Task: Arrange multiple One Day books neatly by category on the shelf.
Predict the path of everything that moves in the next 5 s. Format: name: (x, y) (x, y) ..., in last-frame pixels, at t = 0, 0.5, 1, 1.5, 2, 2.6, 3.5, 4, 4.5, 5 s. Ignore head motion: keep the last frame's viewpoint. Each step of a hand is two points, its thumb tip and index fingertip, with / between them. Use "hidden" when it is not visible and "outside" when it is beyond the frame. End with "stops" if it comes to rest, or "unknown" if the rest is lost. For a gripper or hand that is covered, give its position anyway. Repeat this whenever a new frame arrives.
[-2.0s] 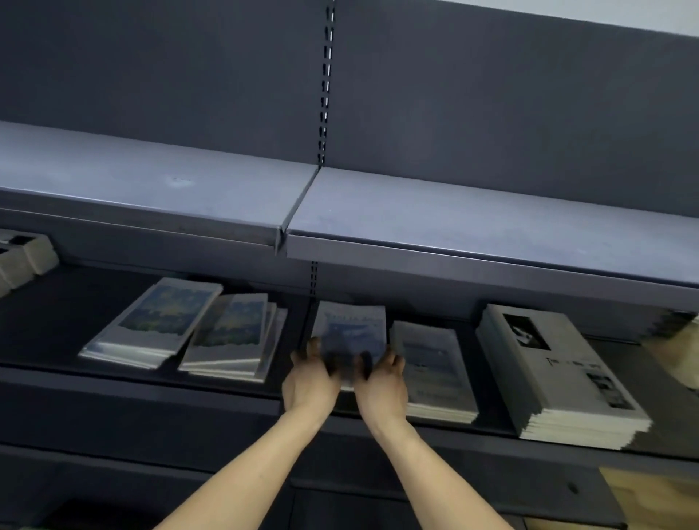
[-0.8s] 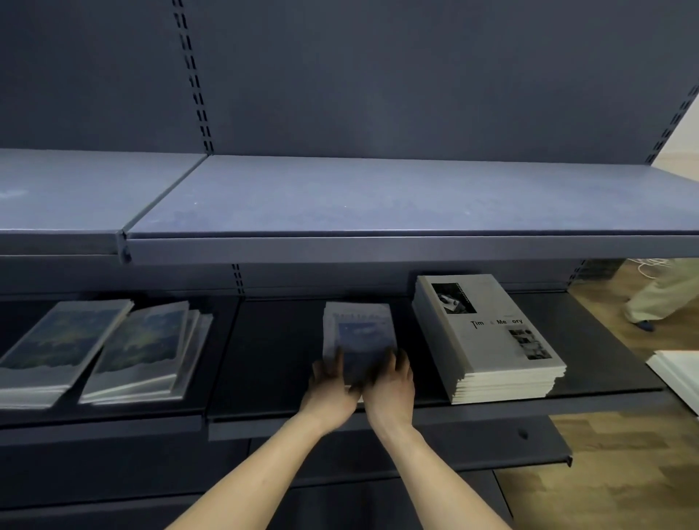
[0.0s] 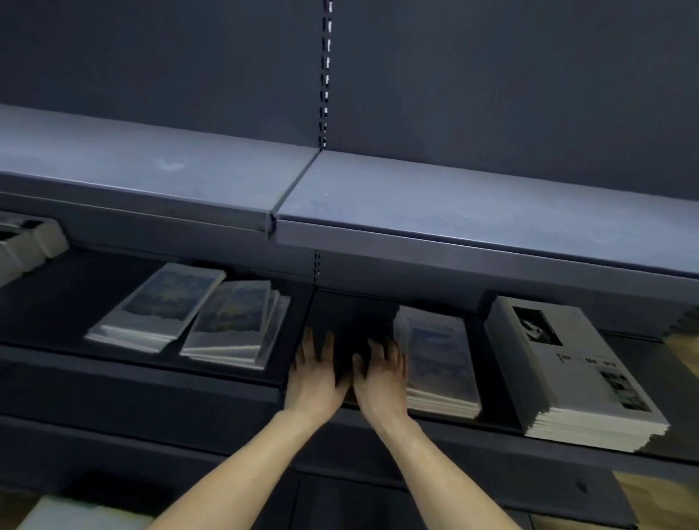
starry sky cover book: (232, 316) (232, 316) (232, 316) (230, 319) (262, 333) (284, 335) (316, 349) (336, 349) (320, 352) (316, 369)
starry sky cover book: hidden hidden hidden hidden (222, 322) (222, 322) (257, 346) (297, 349) (308, 348) (310, 364)
left hand: (354, 365)/(326, 326) (263, 360)/(237, 326) (229, 366)/(217, 324) (231, 362)/(233, 328) (248, 399)/(268, 358) (254, 393)/(260, 375) (254, 408)/(278, 371) (304, 398)/(323, 385) (293, 385)/(291, 363) (274, 404)/(279, 365)
right hand: (360, 350)/(371, 334) (271, 352)/(285, 331) (226, 371)/(233, 326) (238, 363)/(248, 333) (278, 388)/(285, 357) (301, 383)/(306, 363) (302, 401)/(313, 365) (334, 372)/(346, 352) (324, 376)/(340, 353) (324, 388)/(349, 374)

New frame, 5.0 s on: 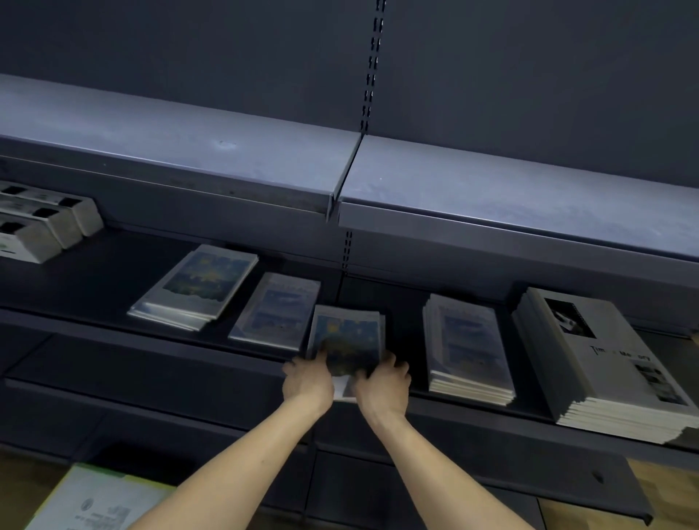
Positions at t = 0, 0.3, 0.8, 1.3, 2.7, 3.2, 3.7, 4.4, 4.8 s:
starry sky cover book: (352, 352) (352, 356) (373, 327) (455, 323) hidden hidden hidden hidden hidden
starry sky cover book: (345, 348) (344, 351) (365, 320) (445, 316) (469, 330) stops
pale blue cover book: (276, 311) (276, 311) (276, 311) (276, 311) (276, 311) (276, 311) (276, 311) (287, 316) (297, 325)
left hand: (314, 383)/(317, 346) (322, 372)/(317, 343) (349, 341)/(334, 307) (441, 342)/(419, 304) (456, 372)/(420, 317) (339, 347)/(314, 316) (269, 338)/(246, 320) (271, 338)/(264, 330) (288, 341)/(278, 333)
right hand: (363, 371)/(385, 358) (364, 371)/(385, 364) (385, 346)/(408, 332) (453, 342)/(478, 325) (459, 354)/(467, 329) (356, 348)/(364, 318) (299, 351)/(306, 321) (305, 335)/(313, 322) (318, 344)/(329, 335)

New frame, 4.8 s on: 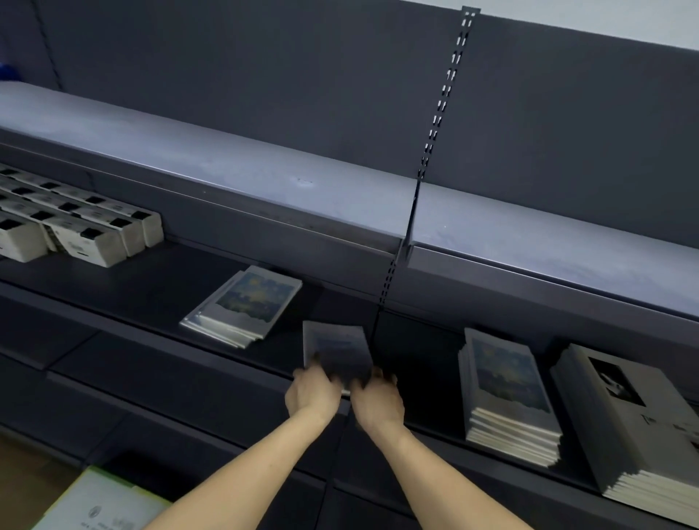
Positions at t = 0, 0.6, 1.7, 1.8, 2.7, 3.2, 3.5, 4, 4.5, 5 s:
pale blue cover book: (339, 355) (419, 347) (494, 372) (493, 373) (512, 378) stops
left hand: (332, 370)/(320, 360) (420, 370)/(402, 348) (509, 407)/(493, 386) (508, 408)/(494, 386) (410, 371)/(400, 353) (314, 350)/(308, 331) (259, 341)/(253, 320) (228, 315)/(214, 293) (238, 316)/(215, 308) (235, 316)/(228, 298)
right hand: (360, 376)/(369, 369) (439, 370)/(462, 354) (530, 420)/(548, 398) (527, 419)/(548, 396) (425, 376)/(430, 357) (334, 355)/(339, 341) (287, 347)/(297, 331) (257, 323)/(281, 305) (259, 314)/(284, 302) (267, 313)/(303, 300)

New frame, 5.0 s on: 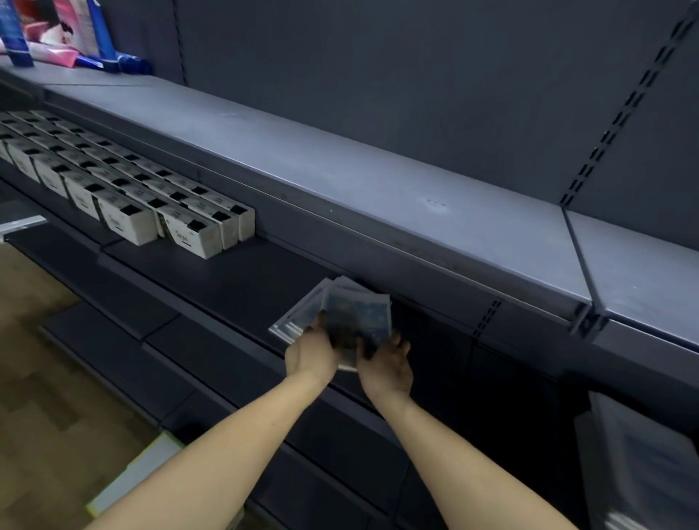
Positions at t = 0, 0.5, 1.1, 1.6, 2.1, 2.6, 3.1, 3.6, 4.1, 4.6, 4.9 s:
starry sky cover book: (356, 326) (410, 350) (519, 389) (619, 434) (652, 463) (639, 456) (652, 462) stops
left hand: (328, 336)/(321, 314) (380, 355)/(376, 351) (501, 394)/(491, 371) (625, 452)/(593, 419) (668, 497)/(631, 457) (672, 505)/(630, 459) (617, 455)/(576, 417) (495, 397)/(461, 374) (387, 360)/(368, 342) (326, 352)/(314, 323) (323, 334)/(308, 316)
right hand: (361, 338)/(399, 328) (413, 366)/(456, 362) (540, 419)/(588, 419) (664, 488)/outside outside outside (652, 472)/(650, 459) (517, 405)/(525, 389) (416, 365)/(426, 349) (351, 363)/(370, 344) (339, 343)/(368, 328)

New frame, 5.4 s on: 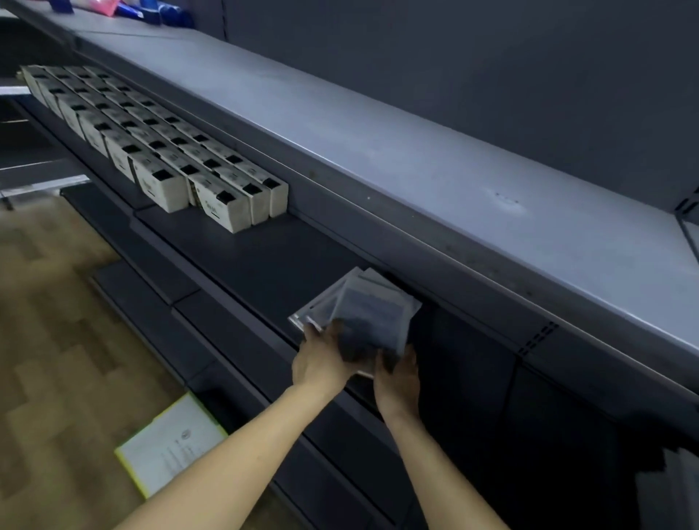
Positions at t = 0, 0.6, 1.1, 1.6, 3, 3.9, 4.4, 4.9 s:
pale blue cover book: (371, 320) (387, 356) (446, 412) (571, 507) outside outside stops
left hand: (374, 354)/(343, 325) (379, 395)/(354, 345) (433, 474)/(391, 393) outside/(529, 480) outside outside/(581, 508) (439, 496)/(425, 441) (341, 418)/(331, 377)
right hand: (382, 349)/(409, 341) (406, 395)/(414, 370) (467, 478)/(500, 437) outside outside outside (492, 515)/(497, 465) (371, 435)/(391, 396)

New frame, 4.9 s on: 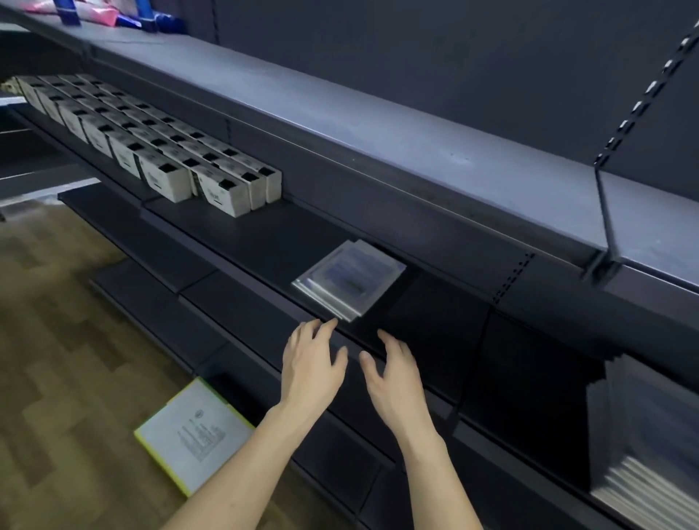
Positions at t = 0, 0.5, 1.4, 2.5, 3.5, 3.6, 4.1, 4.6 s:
pale blue cover book: (358, 274) (358, 274) (362, 287) (434, 316) (656, 418) (679, 432) stops
left hand: (342, 342)/(332, 314) (334, 311)/(326, 287) (336, 292)/(325, 285) (419, 324)/(411, 294) (664, 450)/(649, 405) (690, 466)/(673, 420) (688, 464)/(661, 419) (695, 471)/(671, 422)
right hand: (367, 350)/(381, 324) (353, 315)/(364, 294) (364, 300)/(387, 292) (423, 343)/(467, 323) (679, 473)/outside outside outside outside

